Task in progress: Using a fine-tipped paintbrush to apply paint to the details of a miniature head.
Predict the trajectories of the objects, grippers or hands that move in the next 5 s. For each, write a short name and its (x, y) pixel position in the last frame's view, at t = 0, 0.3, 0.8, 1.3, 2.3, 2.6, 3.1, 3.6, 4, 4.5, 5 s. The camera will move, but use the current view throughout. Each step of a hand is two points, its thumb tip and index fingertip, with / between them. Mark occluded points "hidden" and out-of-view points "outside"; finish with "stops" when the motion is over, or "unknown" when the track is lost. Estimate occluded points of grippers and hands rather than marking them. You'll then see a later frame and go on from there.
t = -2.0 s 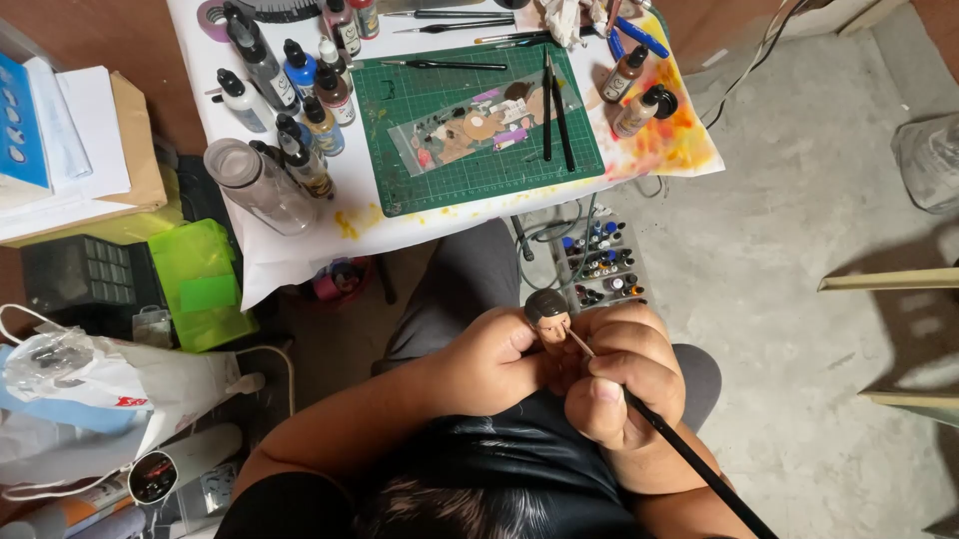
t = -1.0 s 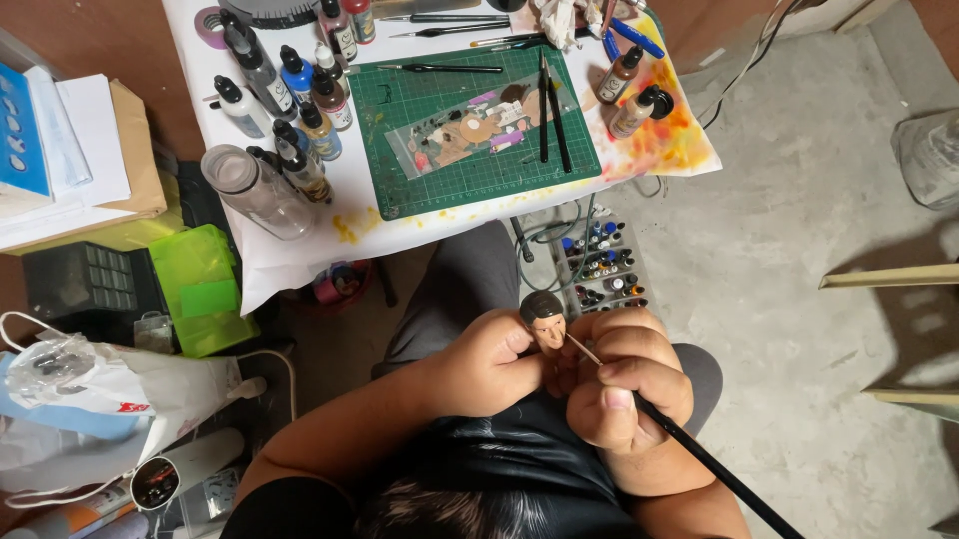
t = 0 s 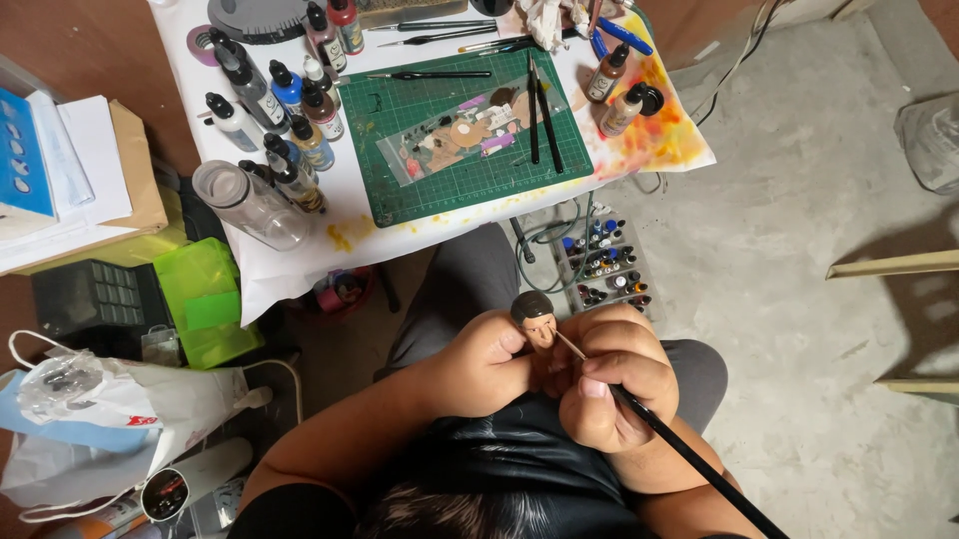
long black fine-tipped paintbrush: (671, 439) (663, 435) (656, 428) stops

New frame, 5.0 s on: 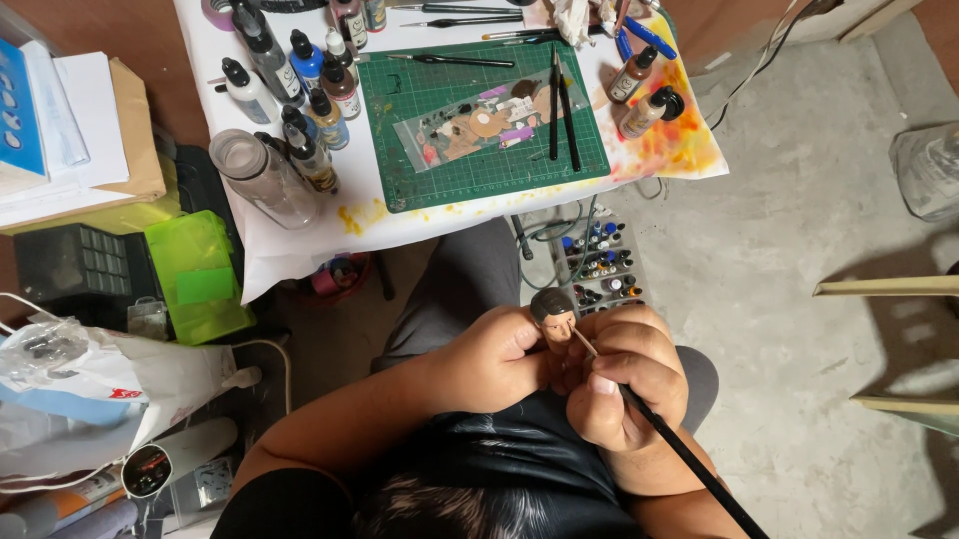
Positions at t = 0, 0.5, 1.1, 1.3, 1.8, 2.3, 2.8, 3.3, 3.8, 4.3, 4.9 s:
miniature head with dark hair: (553, 316) (552, 316) (552, 316) (552, 316) (552, 317) (552, 317) (551, 317) (550, 314) (544, 313) (538, 310) (531, 304)
long black fine-tipped paintbrush: (668, 436) (667, 435) (667, 436) (665, 435) (667, 436) (667, 436) (673, 437) (675, 435) (693, 441) (699, 439) (718, 422)
left hand: (575, 356)/(570, 375) (574, 358)/(574, 375) (576, 357)/(566, 376) (575, 356)/(569, 376) (574, 358)/(569, 375) (575, 356)/(570, 379) (576, 361)/(568, 377) (575, 357)/(566, 376) (559, 356)/(562, 371) (568, 354)/(561, 366) (561, 340)/(540, 355)
right hand: (607, 369)/(609, 369) (606, 368)/(611, 368) (607, 371)/(609, 371) (604, 369)/(607, 369) (604, 367)/(609, 369) (603, 370)/(608, 370) (607, 371)/(611, 373) (606, 367)/(610, 369) (611, 372)/(611, 372) (611, 368)/(609, 366) (633, 368)/(630, 364)

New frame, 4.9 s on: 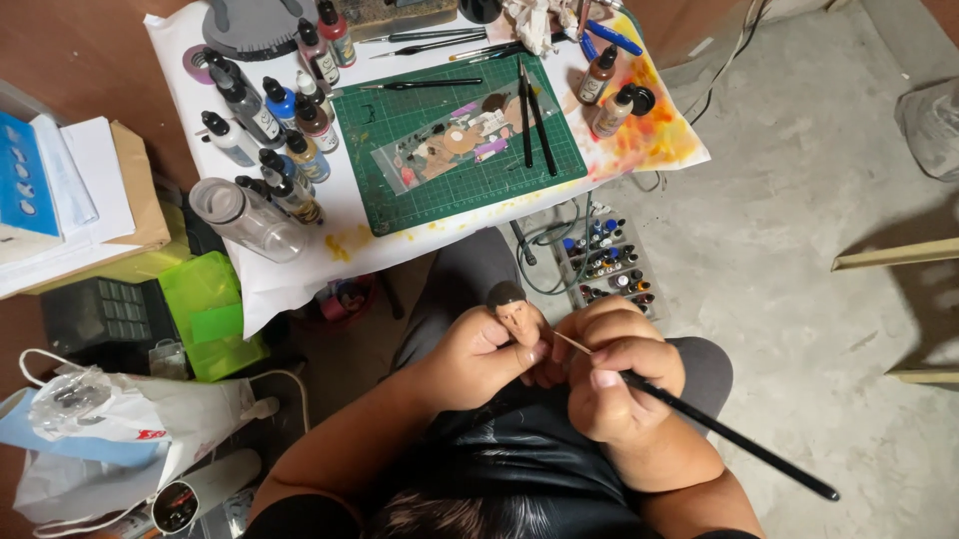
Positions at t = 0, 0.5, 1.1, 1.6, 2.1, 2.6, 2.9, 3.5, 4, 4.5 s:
miniature head with dark hair: (512, 311) (483, 299) (416, 290) (417, 278) (416, 279) (414, 280) (409, 279) (461, 276) (507, 298) (510, 302)
long black fine-tipped paintbrush: (691, 412) (671, 345) (495, 169) (479, 175) (476, 173) (473, 167) (504, 150) (609, 361) (647, 432) (647, 435)
left hand: (545, 344)/(526, 360) (526, 326)/(528, 345) (444, 302)/(450, 305) (441, 289)/(447, 289) (443, 292)/(448, 294) (443, 294)/(449, 297) (439, 293)/(447, 299) (499, 301)/(504, 313) (545, 329)/(523, 355) (546, 334)/(531, 351)
right hand: (604, 366)/(603, 361) (599, 314)/(595, 315) (450, 175)/(446, 172) (437, 182)/(432, 181) (439, 182)/(433, 180) (440, 180)/(434, 177) (467, 164)/(461, 162) (544, 340)/(548, 337) (580, 383)/(586, 377) (579, 391)/(584, 383)

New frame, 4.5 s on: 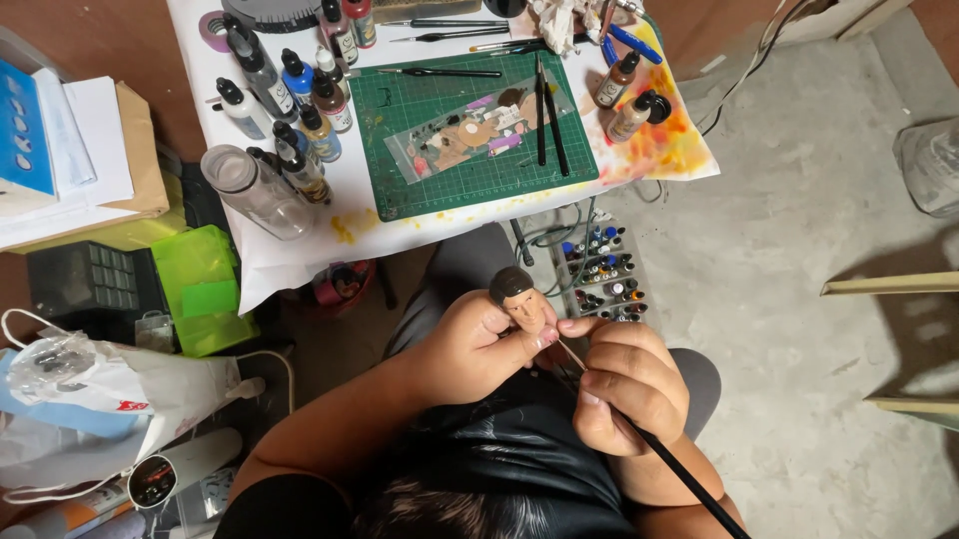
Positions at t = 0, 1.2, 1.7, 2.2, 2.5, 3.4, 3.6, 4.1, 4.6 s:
miniature head with dark hair: (518, 298) (382, 240) (409, 229) (403, 228) (399, 219) (375, 275) (372, 278) (362, 282) (350, 283)
long black fine-tipped paintbrush: (652, 440) (509, 154) (494, 162) (485, 154) (506, 148) (269, 106) (249, 116) (206, 128) (222, 148)
left hand: (553, 332)/(536, 349) (396, 221)/(417, 240) (421, 228)/(423, 240) (422, 238)/(421, 240) (413, 212)/(424, 232) (383, 286)/(397, 270) (382, 291)/(394, 270) (384, 298)/(375, 309) (385, 298)/(378, 321)
right hand: (586, 391)/(590, 384) (476, 161)/(473, 159) (457, 168)/(454, 165) (448, 159)/(442, 158) (475, 154)/(467, 153) (263, 111)/(255, 134) (247, 140)/(233, 126) (202, 124)/(203, 122) (221, 138)/(221, 129)

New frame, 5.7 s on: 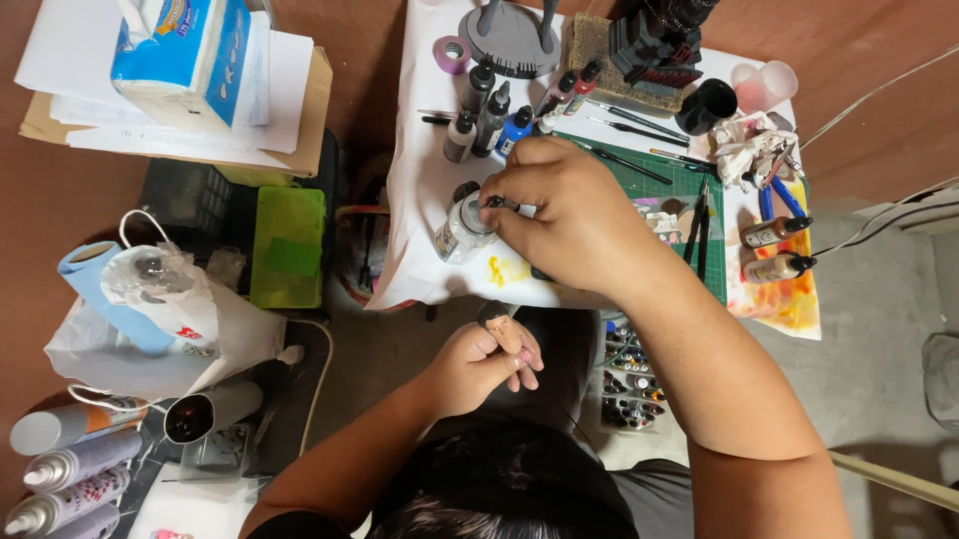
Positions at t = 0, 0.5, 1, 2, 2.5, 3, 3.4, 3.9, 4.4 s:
miniature head with dark hair: (499, 326) (500, 330) (502, 325) (535, 284) (547, 261) stops
long black fine-tipped paintbrush: (491, 204) (493, 201) (570, 175) (703, 236) (687, 245) (657, 256) (652, 246) stops
left hand: (529, 352)/(521, 369) (531, 357)/(530, 373) (531, 354)/(523, 372) (562, 308)/(563, 316) (574, 275)/(573, 280) stops
right hand: (483, 209)/(477, 202) (488, 210)/(482, 203) (614, 149)/(605, 160) (774, 256)/(758, 247) (719, 249)/(702, 244) (626, 244)/(633, 239) (622, 235)/(616, 239) stops

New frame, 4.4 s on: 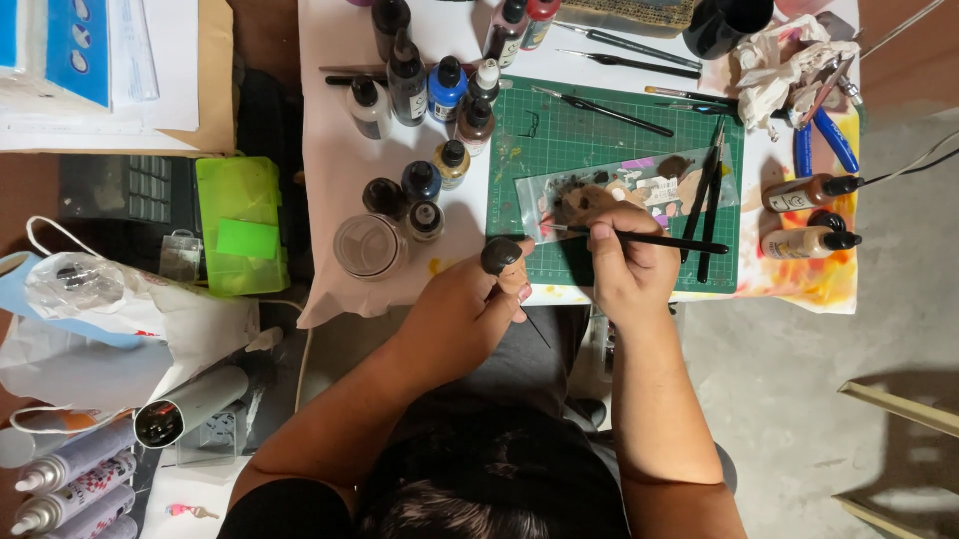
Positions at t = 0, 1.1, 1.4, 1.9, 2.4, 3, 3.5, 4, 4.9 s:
miniature head with dark hair: (505, 264) (505, 263) (505, 264) (505, 263) (506, 263) (503, 261) (541, 333) (607, 453) (613, 503)
long black fine-tipped paintbrush: (637, 238) (637, 246) (649, 241) (633, 230) (632, 231) (651, 246) (708, 476) outside outside
left hand: (528, 285)/(527, 296) (529, 287)/(524, 301) (527, 285)/(526, 300) (530, 285)/(526, 299) (530, 285)/(525, 297) (529, 280)/(523, 287) (576, 369)/(565, 405) (636, 485)/(623, 511) (641, 532)/outside
right hand: (600, 221)/(591, 228) (603, 234)/(595, 240) (610, 227)/(601, 229) (600, 211)/(586, 218) (598, 208)/(584, 218) (630, 233)/(606, 228) (652, 438)/(657, 434) outside outside

